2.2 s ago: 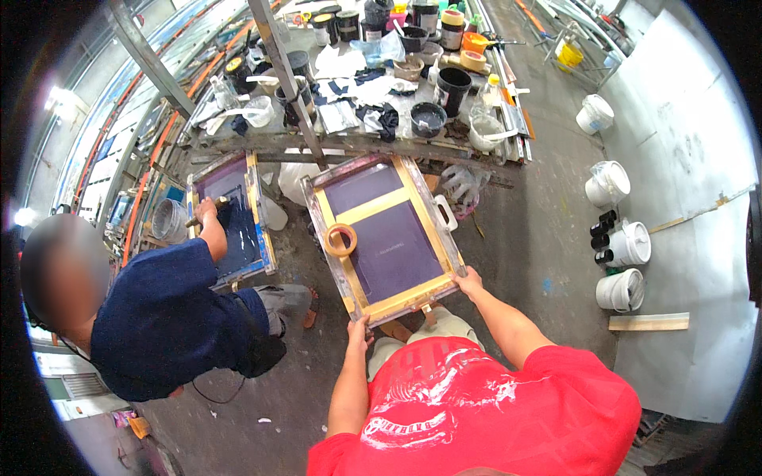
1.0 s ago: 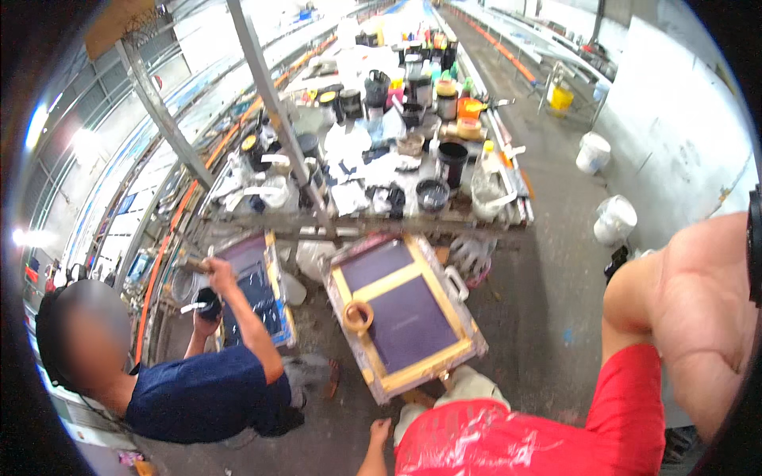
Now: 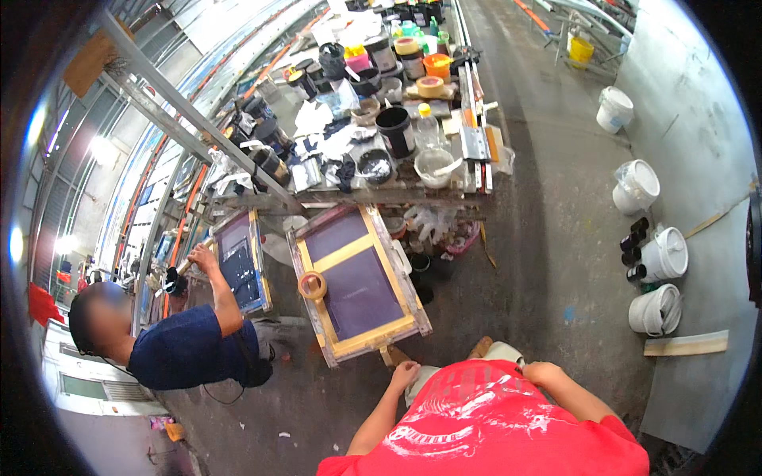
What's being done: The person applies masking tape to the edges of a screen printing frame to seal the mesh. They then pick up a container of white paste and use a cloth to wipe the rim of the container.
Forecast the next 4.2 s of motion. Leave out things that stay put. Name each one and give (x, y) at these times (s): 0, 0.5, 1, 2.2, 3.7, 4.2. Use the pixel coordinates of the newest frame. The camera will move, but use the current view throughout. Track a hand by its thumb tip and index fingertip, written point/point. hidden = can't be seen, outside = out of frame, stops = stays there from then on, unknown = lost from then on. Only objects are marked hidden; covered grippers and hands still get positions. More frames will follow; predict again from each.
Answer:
plastic tub of white paste with stirring stick: (435, 167) (435, 167) (435, 167) (431, 183) (369, 256) (384, 246)
left hand: (417, 364)/(416, 364) (464, 327)/(458, 323) (460, 226)/(436, 221) (442, 208)/(413, 204) (358, 288)/(356, 265) (367, 275)/(371, 252)
right hand: (522, 364)/(518, 349) (529, 349)/(529, 336) (545, 340)/(544, 340) (534, 176)/(529, 173) (347, 112)/(343, 113) (363, 132)/(362, 127)

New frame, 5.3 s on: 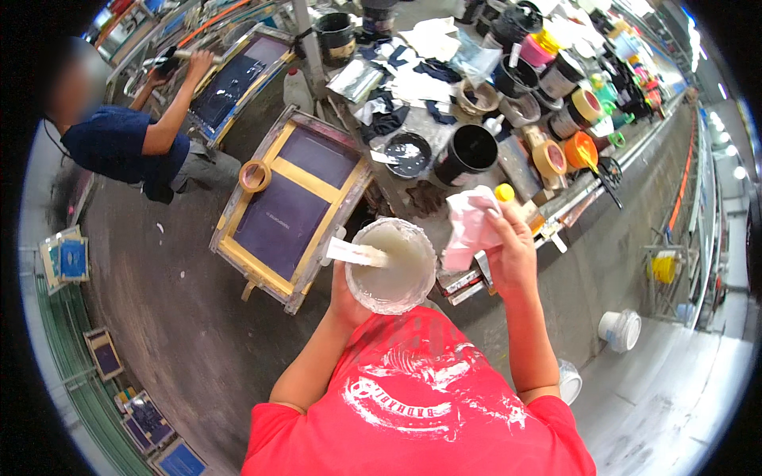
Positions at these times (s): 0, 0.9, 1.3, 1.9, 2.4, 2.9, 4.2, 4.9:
plastic tub of white paste with stirring stick: (391, 265) (392, 361) (343, 360) (318, 372) (319, 375) (323, 376) (316, 377) (304, 372)
white cloth scrap: (470, 226) (415, 346) (359, 338) (330, 343) (360, 359) (317, 356) (335, 376) (382, 353)
left hand: (335, 244)/(388, 230) (359, 340)/(395, 333) (305, 336)/(336, 329) (290, 342)/(321, 341) (286, 347)/(314, 350) (291, 348)/(319, 346) (282, 350)/(310, 350) (266, 348)/(293, 347)
right hand: (493, 213)/(478, 197) (411, 352)/(411, 336) (351, 351)/(361, 333) (325, 352)/(327, 345) (365, 366)/(360, 357) (328, 377)/(322, 371) (342, 383)/(336, 372) (394, 341)/(393, 322)

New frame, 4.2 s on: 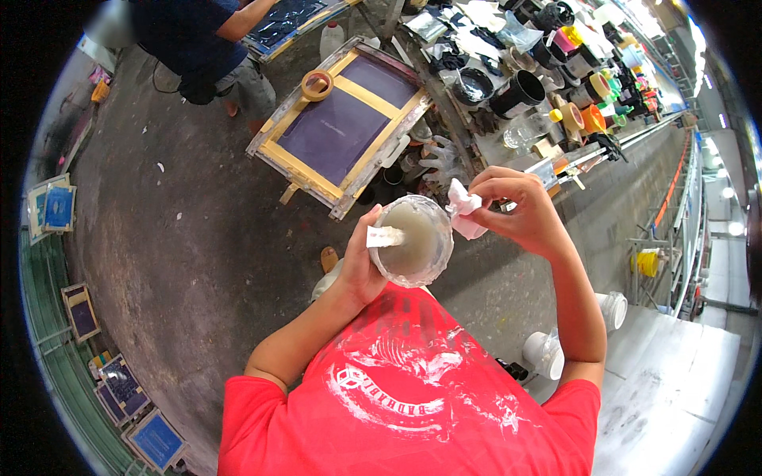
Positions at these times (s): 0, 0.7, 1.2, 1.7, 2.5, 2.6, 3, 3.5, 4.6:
plastic tub of white paste with stirring stick: (411, 242) (399, 234) (403, 239) (422, 256) (416, 261) (414, 255) (416, 250) (422, 254) (419, 243)
white cloth scrap: (464, 208) (500, 193) (478, 196) (478, 173) (356, 205) (377, 189) (470, 203) (443, 209) (443, 218)
left hand: (377, 207)/(409, 208) (357, 203)/(392, 202) (360, 205)/(395, 205) (385, 227)/(422, 227) (393, 226)/(421, 229) (388, 224)/(418, 227) (385, 217)/(423, 219) (394, 223)/(429, 224) (389, 217)/(417, 209)
right hand: (474, 214)/(469, 200) (510, 183)/(508, 167) (515, 186)/(492, 182) (498, 189)/(496, 163) (367, 208)/(348, 192) (392, 192)/(373, 173) (493, 206)/(480, 181) (453, 235)/(452, 221) (444, 227)/(445, 199)

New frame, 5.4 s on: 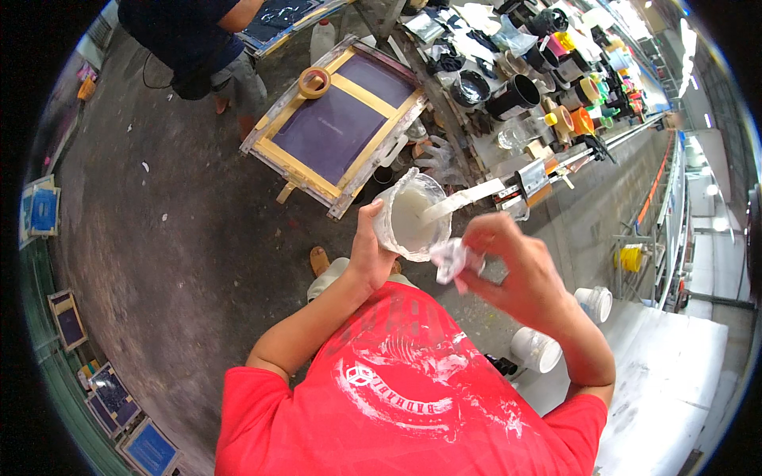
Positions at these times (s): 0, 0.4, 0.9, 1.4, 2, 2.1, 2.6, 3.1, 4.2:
plastic tub of white paste with stirring stick: (413, 218) (428, 238) (428, 250) (428, 236) (409, 215) (407, 210) (365, 214) (362, 242) (238, 190)
white cloth scrap: (454, 261) (454, 186) (426, 225) (437, 221) (419, 245) (419, 253) (429, 205) (327, 192) (292, 21)
left hand: (378, 200)/(407, 192) (398, 209)/(424, 199) (401, 215)/(427, 215) (406, 211)/(428, 204) (374, 196)/(395, 181) (365, 192)/(393, 182) (329, 191)/(364, 187) (337, 204)/(369, 206) (213, 170)/(244, 160)
right hand: (465, 276)/(473, 238) (481, 208)/(476, 184) (444, 233)/(435, 217) (446, 230)/(442, 214) (439, 259)/(443, 231) (441, 268)/(442, 240) (455, 219)/(455, 183) (358, 196)/(331, 160) (305, 23)/(307, 7)

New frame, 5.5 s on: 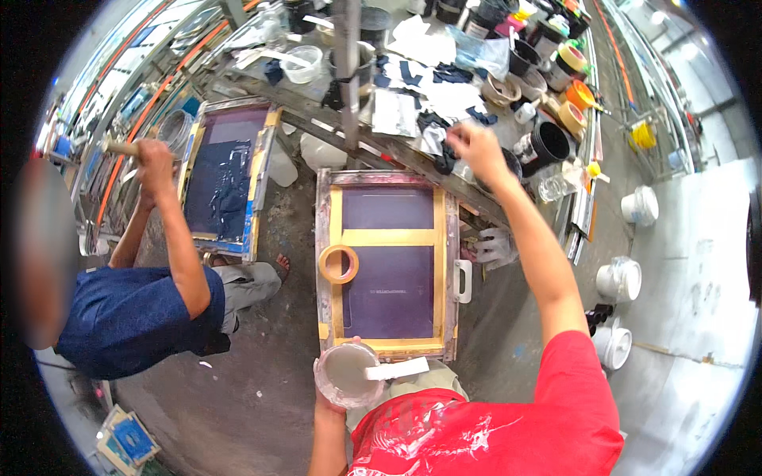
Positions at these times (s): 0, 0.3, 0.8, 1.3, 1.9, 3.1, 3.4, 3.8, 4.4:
plastic tub of white paste with stirring stick: (350, 375) (368, 380) (369, 389) (355, 394) (339, 398) (320, 406) (318, 405) (318, 412) (330, 422)
white cloth scrap: (426, 45) (426, 45) (426, 45) (413, 55) (473, 120) (480, 385) (474, 420) (440, 461) (413, 427)
left hand: (316, 352)/(349, 339) (335, 358)/(368, 342) (333, 366)/(371, 349) (333, 349)/(365, 337) (307, 382)/(339, 366) (285, 391)/(317, 381) (278, 404)/(309, 382) (280, 407)/(311, 388) (294, 413)/(331, 401)
right hand: (450, 140)/(451, 136) (470, 118)/(463, 115) (444, 80)/(441, 75) (437, 60)/(435, 52) (482, 112)/(479, 97) (515, 381)/(522, 370) (476, 405)/(481, 399) (446, 412)/(448, 406) (443, 387)/(442, 361)

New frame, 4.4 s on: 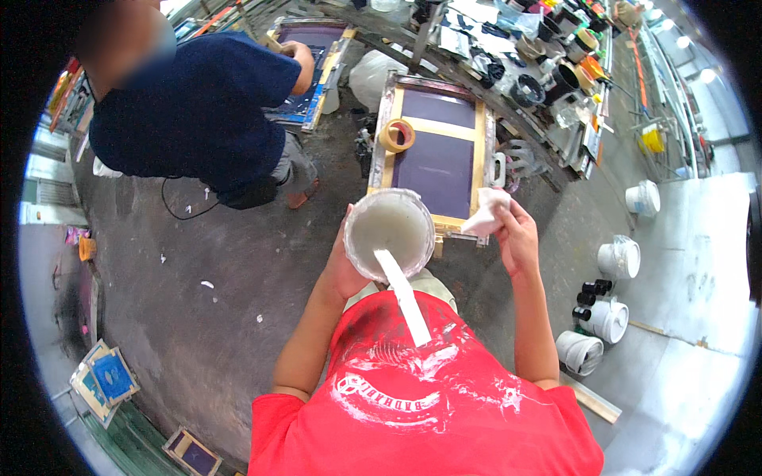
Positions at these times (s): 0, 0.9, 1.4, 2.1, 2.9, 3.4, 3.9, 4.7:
plastic tub of white paste with stirring stick: (389, 234) (409, 258) (413, 263) (412, 257) (416, 243) (420, 245) (431, 253) (430, 250)
white cloth scrap: (485, 213) (437, 223) (424, 233) (422, 225) (419, 218) (426, 227) (437, 222) (430, 222)
left hand: (355, 213)/(394, 210) (373, 234)/(408, 234) (377, 237)/(414, 239) (378, 234)/(411, 233) (379, 227)/(404, 218) (381, 224)/(413, 222) (401, 228)/(428, 224) (396, 226)/(427, 226)
right hand: (498, 208)/(495, 190) (455, 221)/(436, 212) (436, 236)/(440, 232) (433, 226)/(439, 220) (427, 219)/(432, 214) (431, 223)/(438, 218) (442, 211)/(444, 214) (434, 227)/(431, 200)

